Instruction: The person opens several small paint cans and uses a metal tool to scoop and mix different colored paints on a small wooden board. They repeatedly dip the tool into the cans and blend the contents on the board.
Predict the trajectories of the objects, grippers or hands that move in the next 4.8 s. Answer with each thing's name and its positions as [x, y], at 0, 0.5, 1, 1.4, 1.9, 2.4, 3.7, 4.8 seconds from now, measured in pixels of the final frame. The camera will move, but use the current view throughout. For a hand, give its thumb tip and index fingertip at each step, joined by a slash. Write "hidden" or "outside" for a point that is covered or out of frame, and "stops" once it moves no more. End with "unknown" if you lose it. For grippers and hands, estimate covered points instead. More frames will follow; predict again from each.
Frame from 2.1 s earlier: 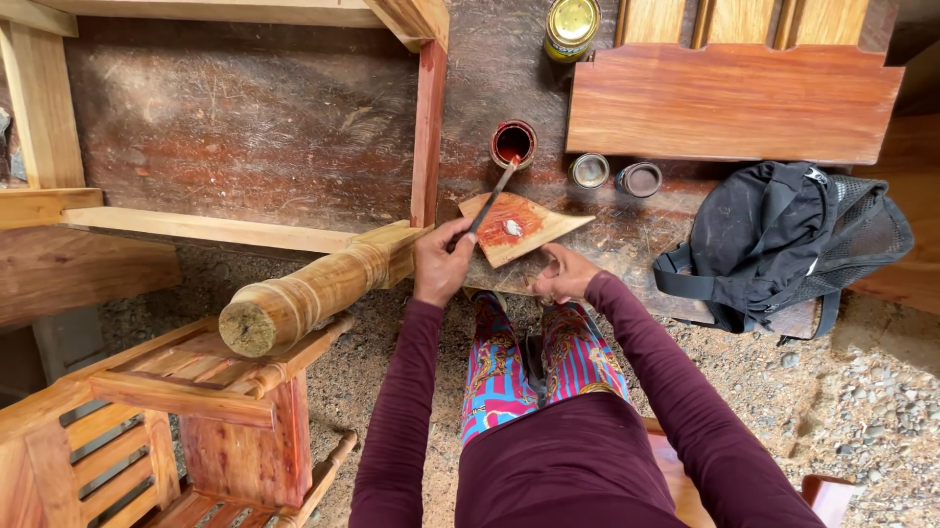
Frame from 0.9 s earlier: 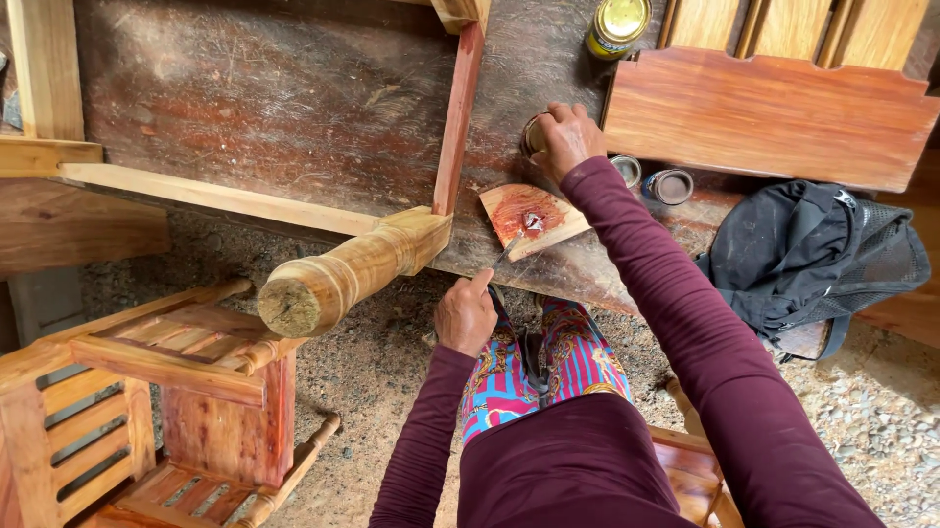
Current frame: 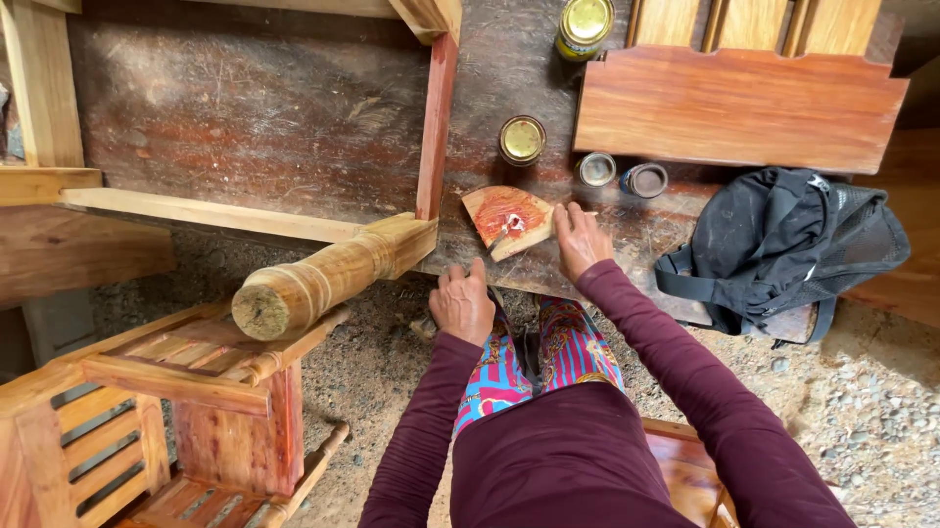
left hand: [474, 291]/[474, 267] [470, 267]/[464, 261] [464, 265]/[460, 262] [473, 275]/[468, 268] [469, 276]/[463, 273] [464, 290]/[465, 268] stops
right hand: [569, 243]/[560, 207] [546, 260]/[554, 237] [516, 268]/[523, 264] [510, 268]/[520, 266] [508, 268]/[521, 263] [511, 268]/[521, 264] [512, 269]/[518, 261] [511, 266]/[520, 257]

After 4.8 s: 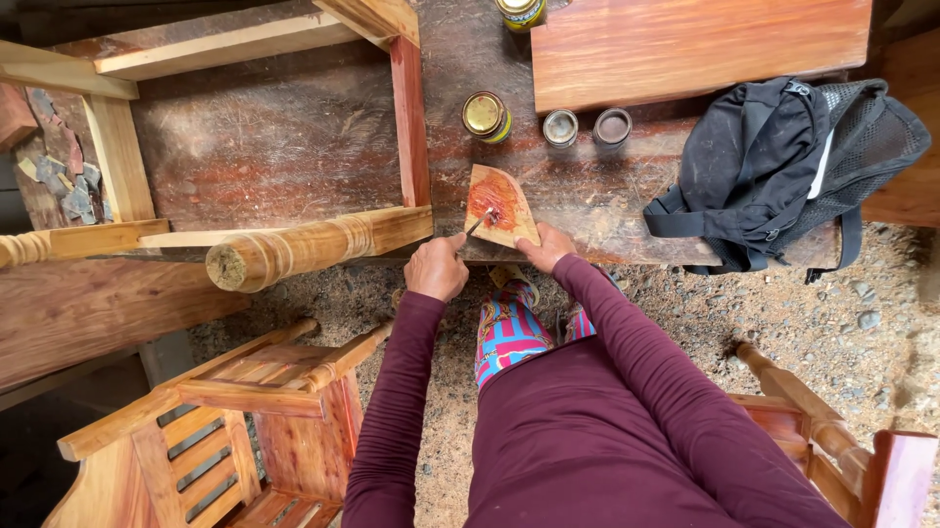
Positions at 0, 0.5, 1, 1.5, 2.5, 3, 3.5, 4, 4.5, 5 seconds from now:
small paint-stained wooden board: [499, 207] [500, 205] [502, 205] [505, 203] [523, 202] [529, 191] [530, 188] stops
thin metal mixing tool: [474, 227] [486, 234] [478, 236] [483, 220] [487, 219] [497, 214] [503, 209] [507, 200] stops
left hand: [455, 262]/[462, 234] [475, 278]/[478, 252] [460, 278]/[466, 252] [453, 254]/[466, 229] [458, 258]/[470, 227] [473, 252]/[483, 224] [481, 235]/[485, 221] [487, 226]/[488, 214] [489, 226]/[491, 214] [488, 240]/[489, 223]
right hand: [517, 240]/[529, 232] [520, 239]/[532, 235] [522, 238]/[533, 231] [526, 236]/[526, 230] [547, 235]/[563, 218] [559, 215]/[577, 197] [559, 207]/[577, 189] stops

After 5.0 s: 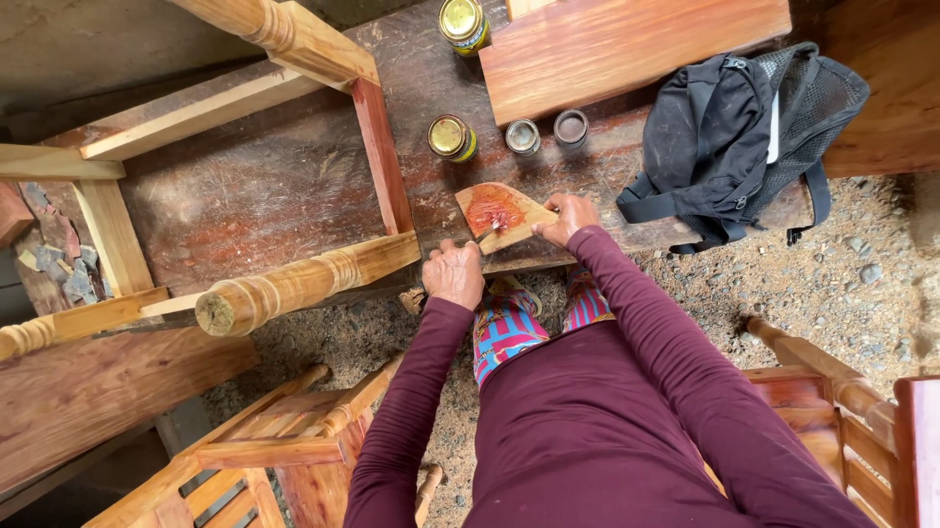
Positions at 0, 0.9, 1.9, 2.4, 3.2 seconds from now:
left hand: [470, 275]/[468, 259] [463, 266]/[470, 248] [471, 251]/[472, 247] [469, 248]/[471, 245] [468, 244]/[473, 239]

